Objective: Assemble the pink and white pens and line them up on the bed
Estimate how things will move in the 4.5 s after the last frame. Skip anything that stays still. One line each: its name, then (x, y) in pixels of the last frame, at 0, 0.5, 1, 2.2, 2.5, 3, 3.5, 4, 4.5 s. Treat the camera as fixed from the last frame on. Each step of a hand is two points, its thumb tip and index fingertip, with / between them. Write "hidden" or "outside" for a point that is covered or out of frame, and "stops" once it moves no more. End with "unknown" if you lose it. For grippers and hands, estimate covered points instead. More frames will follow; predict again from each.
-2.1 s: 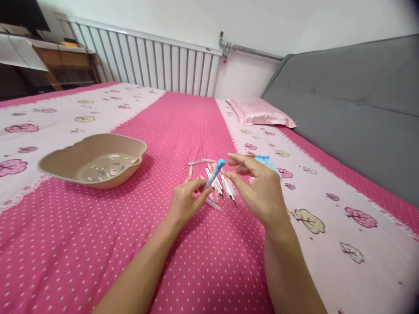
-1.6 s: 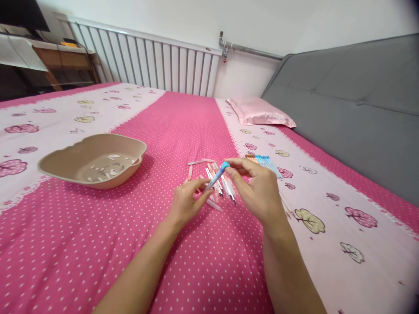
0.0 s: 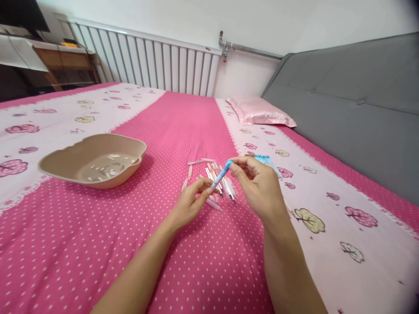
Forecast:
blue pen: (220, 177) (220, 177) (220, 177) (190, 165) (191, 165) (192, 163) (216, 155) (256, 142) (298, 156)
left hand: (214, 190)/(217, 187) (215, 192)/(217, 188) (216, 192)/(216, 188) (198, 175)/(192, 173) (199, 175)/(193, 173) (200, 176)/(194, 173) (202, 177)/(197, 174) stops
right hand: (231, 165)/(227, 163) (231, 165)/(227, 163) (230, 165)/(228, 162) (197, 192)/(198, 190) (198, 191)/(198, 191) (201, 189)/(200, 188) (217, 176)/(218, 176) (252, 164)/(253, 164) (293, 173)/(295, 173)

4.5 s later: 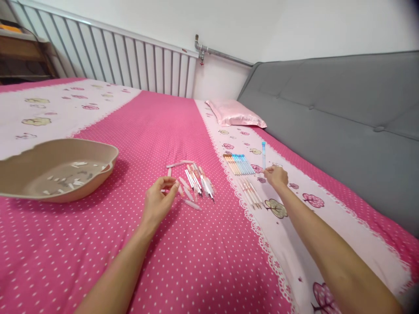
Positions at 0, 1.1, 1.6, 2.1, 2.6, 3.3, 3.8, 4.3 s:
blue pen: (264, 156) (252, 164) (251, 164) stops
left hand: (180, 183)/(176, 181) (181, 183)/(176, 183) (182, 183)/(176, 182) (181, 183)/(176, 183) (181, 183)/(177, 183) (162, 185)/(162, 184) (168, 193)/(163, 187) (169, 195)/(168, 188)
right hand: (263, 171)/(265, 171) (258, 172)/(259, 173) (257, 171)/(258, 172) (258, 170)/(258, 171) (260, 171)/(259, 170) (195, 167)/(194, 160) (202, 181)/(208, 178) (198, 183)/(201, 182)

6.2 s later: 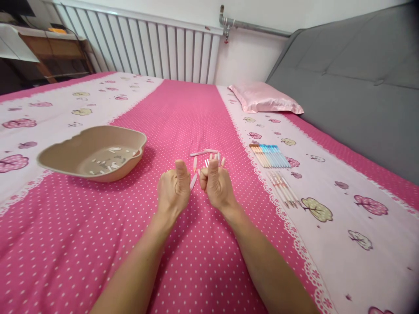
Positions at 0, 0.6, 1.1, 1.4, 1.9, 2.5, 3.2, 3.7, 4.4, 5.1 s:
translucent pink pen grip section: (193, 181) (193, 181) (193, 181) (193, 181) (193, 181) (193, 181) (194, 178) (196, 175) (201, 173) (202, 174)
left hand: (179, 161)/(182, 191) (184, 159)/(181, 191) (188, 161)/(185, 197) (187, 160)/(186, 198) (179, 157)/(187, 194) (197, 184)/(191, 184) (193, 183)/(191, 186) (195, 179)/(194, 185) (202, 179)/(202, 179) (203, 181)/(203, 181)
right hand: (213, 161)/(205, 192) (213, 160)/(206, 192) (214, 160)/(205, 195) (211, 161)/(204, 196) (217, 152)/(213, 184) (218, 173)/(219, 174) (212, 179)/(216, 174) (211, 179)/(215, 180) (217, 177)/(215, 181) (220, 166)/(218, 169)

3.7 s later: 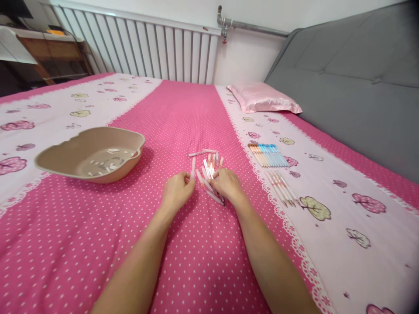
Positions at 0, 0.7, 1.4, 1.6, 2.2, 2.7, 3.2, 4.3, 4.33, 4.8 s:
translucent pink pen grip section: (192, 175) (198, 173) (198, 175) (200, 175) (209, 176) (209, 178) (209, 177) (208, 177) (208, 177) (205, 173)
white pen refill: hidden hidden (218, 173) (224, 157) (226, 147) (222, 148) (218, 152) (216, 153) (216, 153) (207, 167)
left hand: (193, 179)/(192, 185) (200, 179)/(200, 180) (201, 182)/(201, 181) (202, 183)/(202, 180) (213, 184)/(210, 181) (212, 186)/(210, 183) (212, 186)/(211, 182) (211, 187)/(211, 182) (211, 187)/(211, 181) (210, 182)/(208, 177)
right hand: (210, 180)/(213, 180) (215, 177)/(213, 181) (219, 166)/(216, 169) (224, 156)/(224, 158) (226, 147)/(233, 131) (223, 151)/(231, 124) (219, 154)/(222, 129) (216, 156)/(219, 131) (216, 156)/(219, 131) (211, 161)/(203, 149)

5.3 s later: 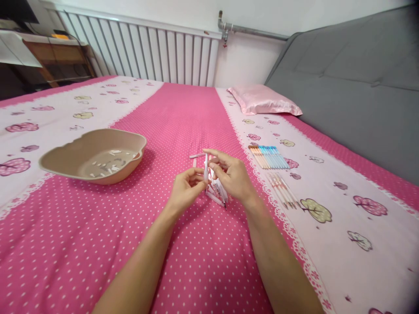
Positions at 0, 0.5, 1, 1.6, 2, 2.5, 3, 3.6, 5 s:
translucent pink pen grip section: (206, 174) (204, 173) (195, 170) (195, 171) (195, 171) (208, 178) (209, 179) (208, 178) (208, 175)
white pen refill: (206, 169) (204, 172) (195, 171) (195, 172) (195, 172) (208, 176) stops
pink pen barrel with clip: hidden hidden hidden hidden (217, 169) (232, 148) (224, 151) (216, 155) (216, 155)
left hand: (211, 182)/(209, 175) (211, 180)/(207, 173) (199, 175)/(199, 170) (198, 175)/(197, 171) (198, 176)/(198, 171) (208, 186)/(211, 180) (209, 187)/(212, 182) (210, 185)/(212, 180) (212, 182)/(211, 176)
right hand: (212, 166)/(203, 150) (213, 165)/(205, 147) (216, 183)/(216, 184) (213, 188)/(214, 188) (211, 176)/(213, 176) (228, 147)/(231, 151) (222, 150)/(223, 153) (213, 157)/(215, 157) (210, 161)/(212, 157)

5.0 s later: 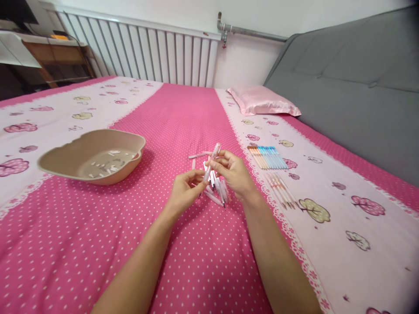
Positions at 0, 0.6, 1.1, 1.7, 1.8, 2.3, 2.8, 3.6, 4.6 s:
translucent pink pen grip section: (207, 175) (208, 177) (193, 174) (192, 173) (192, 173) (192, 172) (192, 172) (207, 182) hidden
white pen refill: (207, 175) (209, 175) (192, 173) (191, 172) (191, 172) (191, 172) (192, 172) (207, 183) (238, 160)
pink pen barrel with clip: (214, 155) (226, 148) (215, 165) (209, 175) (209, 175) (210, 175) (211, 174) (218, 168) (252, 152)
left hand: (211, 182)/(210, 176) (212, 183)/(211, 177) (200, 176)/(196, 175) (198, 174)/(192, 173) (198, 173)/(191, 173) (198, 172)/(190, 171) (198, 172)/(192, 170) (214, 186)/(216, 185) (192, 176)/(195, 171)
right hand: (208, 161)/(210, 157) (221, 151)/(224, 149) (212, 169)/(215, 170) (201, 189)/(204, 184) (202, 190)/(204, 185) (203, 191)/(208, 185) (200, 190)/(205, 183) (205, 170)/(211, 174) (247, 143)/(247, 157)

